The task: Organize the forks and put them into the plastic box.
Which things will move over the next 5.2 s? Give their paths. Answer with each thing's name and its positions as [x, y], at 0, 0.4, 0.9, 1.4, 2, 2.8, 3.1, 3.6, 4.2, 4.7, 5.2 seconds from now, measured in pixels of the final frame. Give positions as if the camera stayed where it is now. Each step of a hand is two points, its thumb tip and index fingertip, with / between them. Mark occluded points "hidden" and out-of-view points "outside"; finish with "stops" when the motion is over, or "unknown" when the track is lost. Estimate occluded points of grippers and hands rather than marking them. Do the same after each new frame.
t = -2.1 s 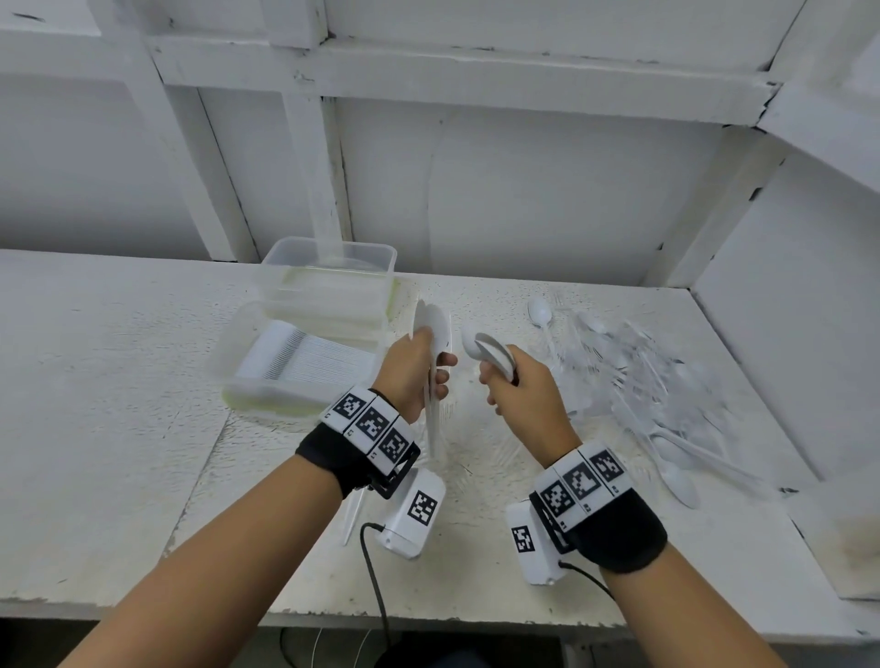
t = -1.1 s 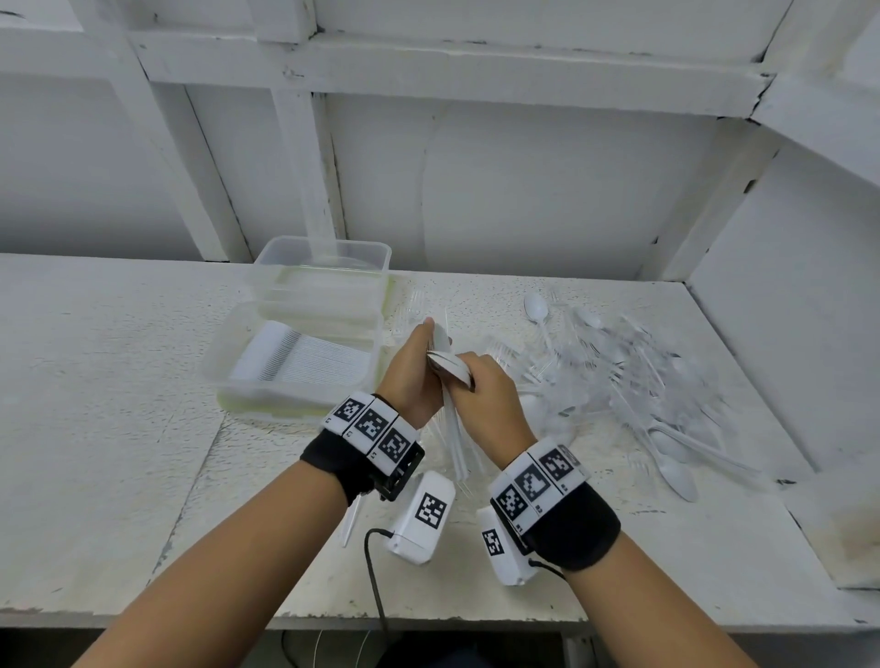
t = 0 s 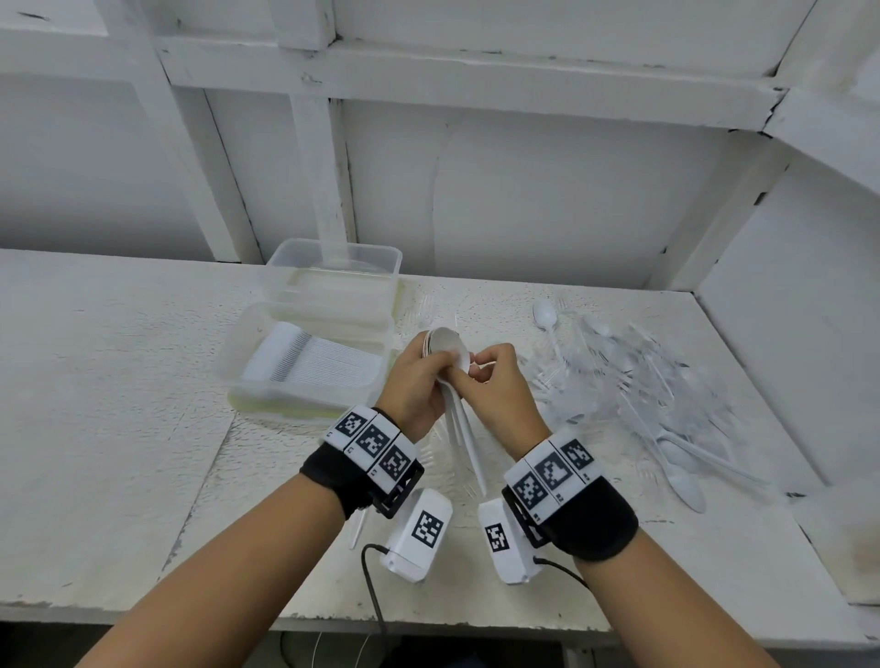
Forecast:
stack of white plastic cutlery: [455, 397] [425, 356] [442, 332] [418, 334] [343, 334] [298, 381] [304, 381] [320, 381] stops
left hand: [453, 356]/[461, 336] [414, 328]/[419, 315] [457, 342]/[463, 352] [403, 343]/[415, 330] [317, 307]/[320, 291] [233, 330]/[244, 325] [236, 327]/[243, 326] [305, 287]/[313, 285] [522, 431]/[529, 404] [497, 425]/[489, 401] [528, 410]/[537, 399]
right hand: [444, 359]/[472, 355] [436, 385]/[431, 371] [451, 358]/[443, 384] [447, 328]/[438, 316] [373, 339]/[370, 327] [320, 384]/[320, 375] [313, 372]/[321, 375] [394, 319]/[388, 324] [558, 428]/[535, 416] [588, 429]/[566, 424] [600, 408]/[579, 377]

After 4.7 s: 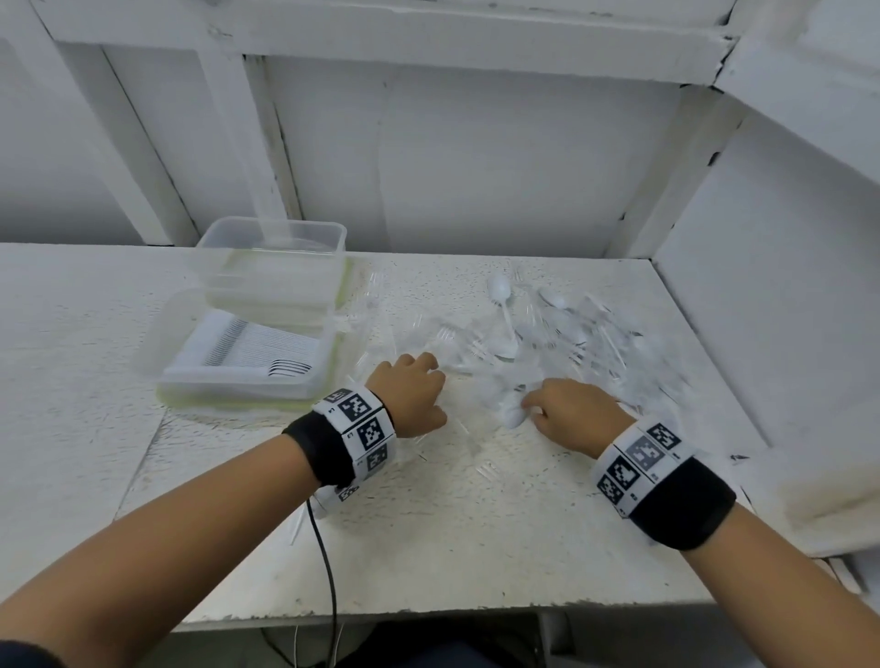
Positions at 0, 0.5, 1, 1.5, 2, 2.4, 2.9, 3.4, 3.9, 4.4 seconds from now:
bunch of white plastic spoons: hidden hidden hidden [518, 359] [471, 325] [450, 330] [458, 324] [439, 343] [458, 340] [483, 371]
handful of white plastic spoons: hidden hidden hidden hidden [621, 448] [589, 427] [601, 361] [616, 410] [602, 403] [592, 376]
left hand: [443, 406]/[438, 381] [472, 390]/[484, 377] [512, 413]/[524, 391] [502, 395]/[503, 384] [459, 318]/[451, 318] [443, 306]/[450, 304] [467, 334]/[465, 333] [441, 354]/[439, 361] [458, 350]/[456, 359] [485, 383]/[472, 398]
right hand: [537, 405]/[517, 400] [549, 383]/[529, 352] [623, 386]/[604, 383] [605, 395]/[601, 387] [617, 464]/[617, 427] [602, 444]/[594, 426] [621, 314]/[612, 322] [615, 415]/[636, 427] [582, 425]/[594, 390] [587, 392]/[579, 382]

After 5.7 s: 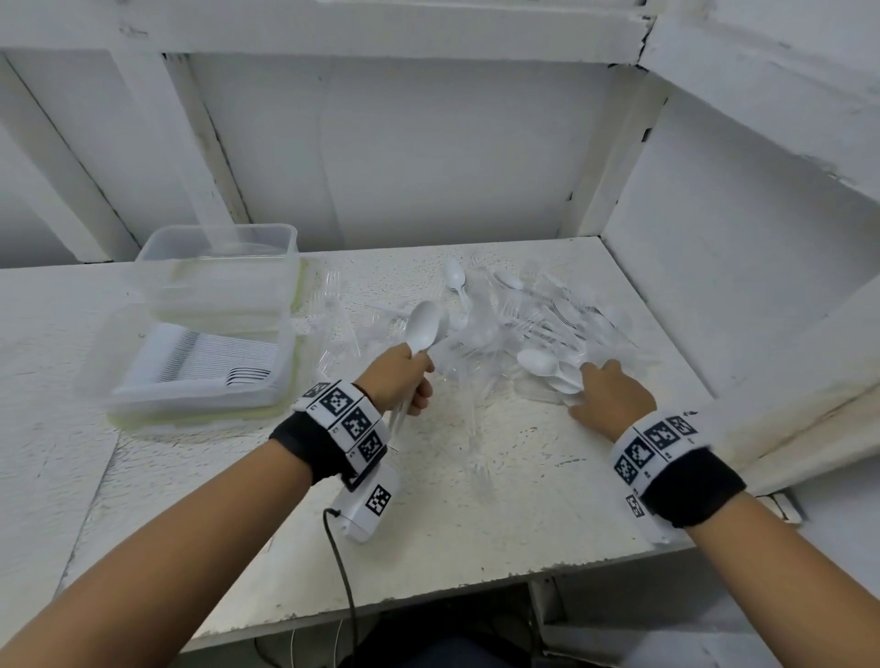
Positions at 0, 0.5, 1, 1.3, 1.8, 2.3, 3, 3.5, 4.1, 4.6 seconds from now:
bunch of white plastic spoons: [414, 351] [423, 341] [557, 394] [581, 422] [526, 359] [357, 283] [359, 335] [357, 329] [356, 332] [379, 374]
handful of white plastic spoons: [557, 372] [562, 345] [618, 261] [577, 279] [568, 257] [502, 255] [399, 292] [415, 290] [445, 284] [423, 276]
left hand: [426, 358]/[431, 369] [427, 353]/[434, 366] [549, 399]/[536, 397] [565, 422]/[554, 415] [523, 370]/[522, 358] [382, 286]/[382, 289] [383, 334]/[376, 336] [369, 314]/[383, 342] [368, 323]/[385, 343] [379, 323]/[404, 381]
right hand: [568, 399]/[587, 380] [578, 366]/[584, 371] [596, 279]/[604, 300] [584, 290]/[589, 297] [572, 269]/[572, 273] [492, 274]/[496, 296] [366, 330]/[374, 309] [394, 328]/[399, 316] [420, 324]/[443, 334] [400, 319]/[416, 292]

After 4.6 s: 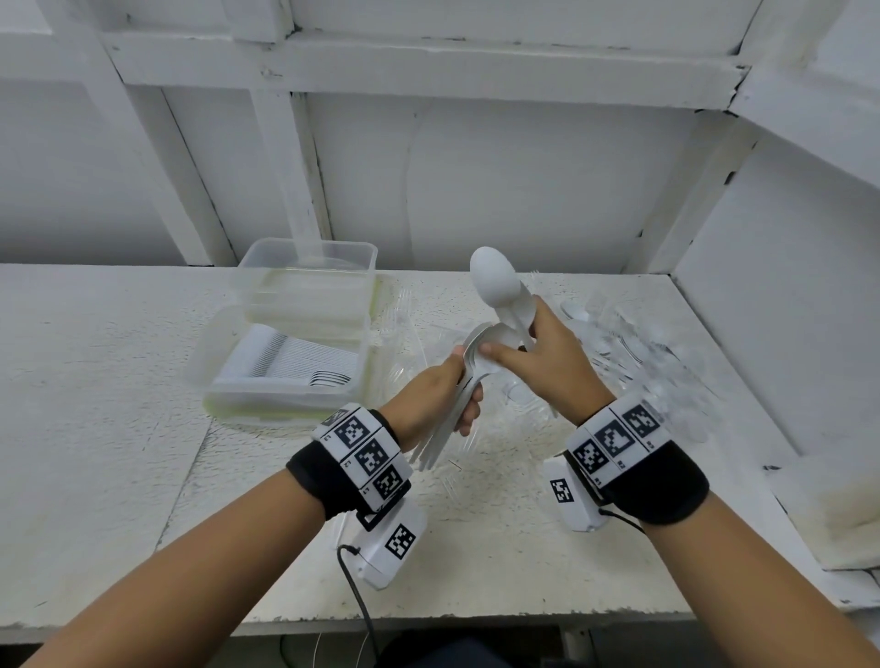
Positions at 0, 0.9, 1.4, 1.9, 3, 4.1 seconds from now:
handful of white plastic spoons: [509, 300] [520, 307] [508, 312] [512, 308] [476, 315] hidden
left hand: [461, 341]/[482, 399] [476, 365]/[502, 389] [473, 382]/[502, 398] [475, 380]/[498, 386] [467, 362]/[477, 364] [457, 363]/[466, 369]
right hand: [483, 339]/[499, 315] [487, 339]/[495, 342] [481, 344]/[494, 345] [493, 332]/[498, 338] [485, 341]/[480, 329] [459, 359]/[456, 347]

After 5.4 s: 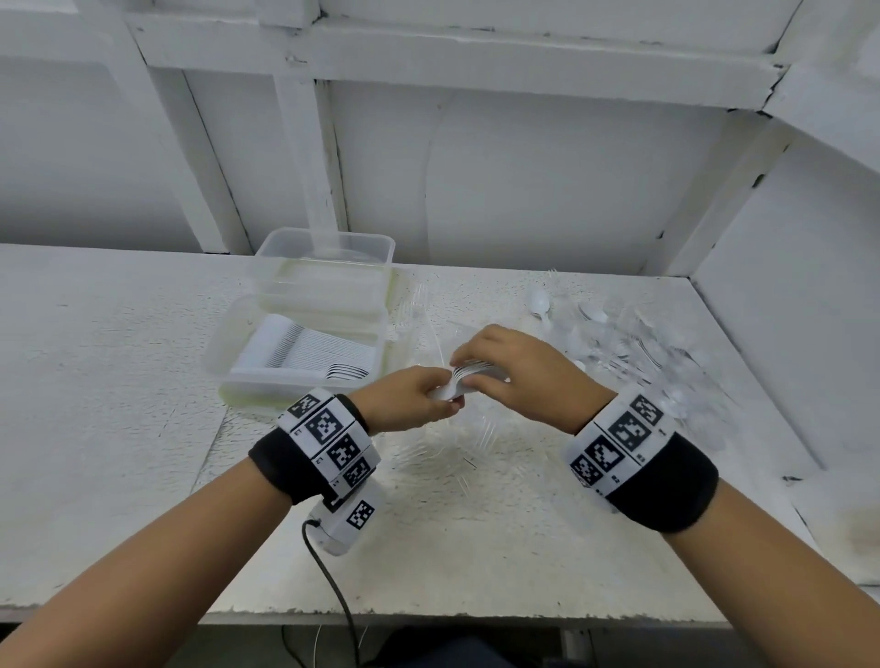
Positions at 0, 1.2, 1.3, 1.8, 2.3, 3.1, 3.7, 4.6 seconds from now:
bunch of white plastic spoons: [461, 380] [287, 320] [280, 330] [289, 367] stops
left hand: [464, 400]/[457, 406] [209, 282]/[211, 285] [202, 292]/[201, 294] [218, 325]/[228, 321] [217, 325]/[227, 325] [535, 313]/[531, 319] [518, 367]/[524, 351] [516, 303]/[518, 321]
right hand: [461, 374]/[447, 358] [317, 327]/[321, 313] [310, 331]/[312, 323] [321, 357]/[315, 355] [319, 346]/[331, 354] [587, 337]/[572, 343] [570, 368]/[565, 369] [554, 229]/[542, 258]

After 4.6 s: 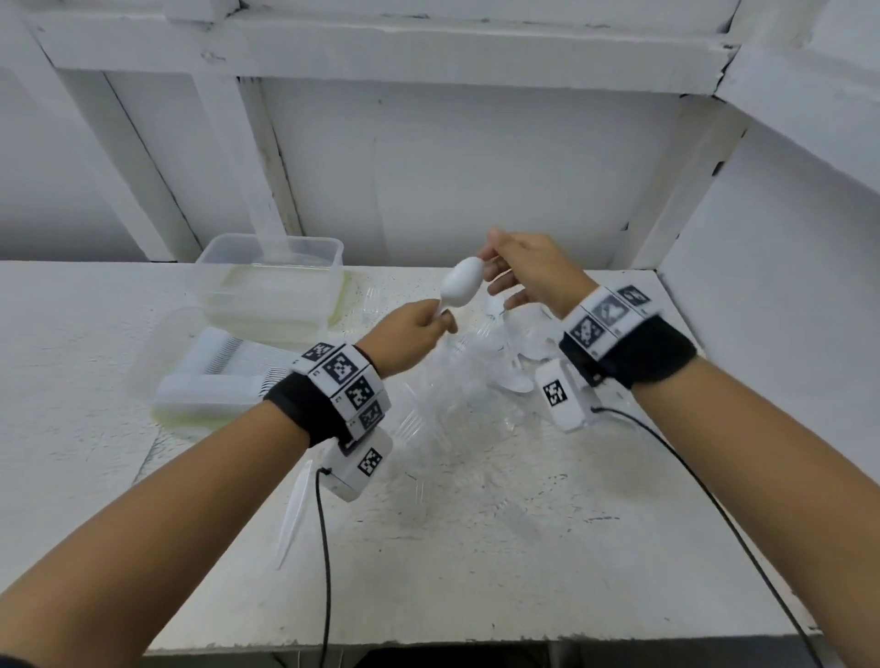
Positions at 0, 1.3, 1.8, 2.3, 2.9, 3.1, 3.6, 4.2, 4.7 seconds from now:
small bunch of white spoons: [454, 292] [453, 285] [453, 322] [400, 315] [407, 300] [423, 282] [475, 283] [461, 271] [365, 260]
pair of white plastic spoons: hidden [514, 242] [506, 255] [466, 302] [496, 257] [525, 221] [556, 267] [528, 379] [517, 386]
left hand: [451, 309]/[456, 328] [431, 295]/[440, 303] [423, 322]/[419, 327] [378, 315]/[378, 317] [383, 317]/[393, 317] [407, 300]/[416, 304] [473, 310]/[456, 310] [450, 288]/[450, 289] [359, 280]/[353, 283]
right hand: [487, 230]/[478, 260] [532, 198]/[519, 204] [497, 248]/[491, 262] [470, 310]/[490, 323] [497, 249]/[487, 246] [522, 220]/[527, 194] [543, 267]/[539, 277] [528, 382]/[533, 383] [523, 382]/[527, 374]

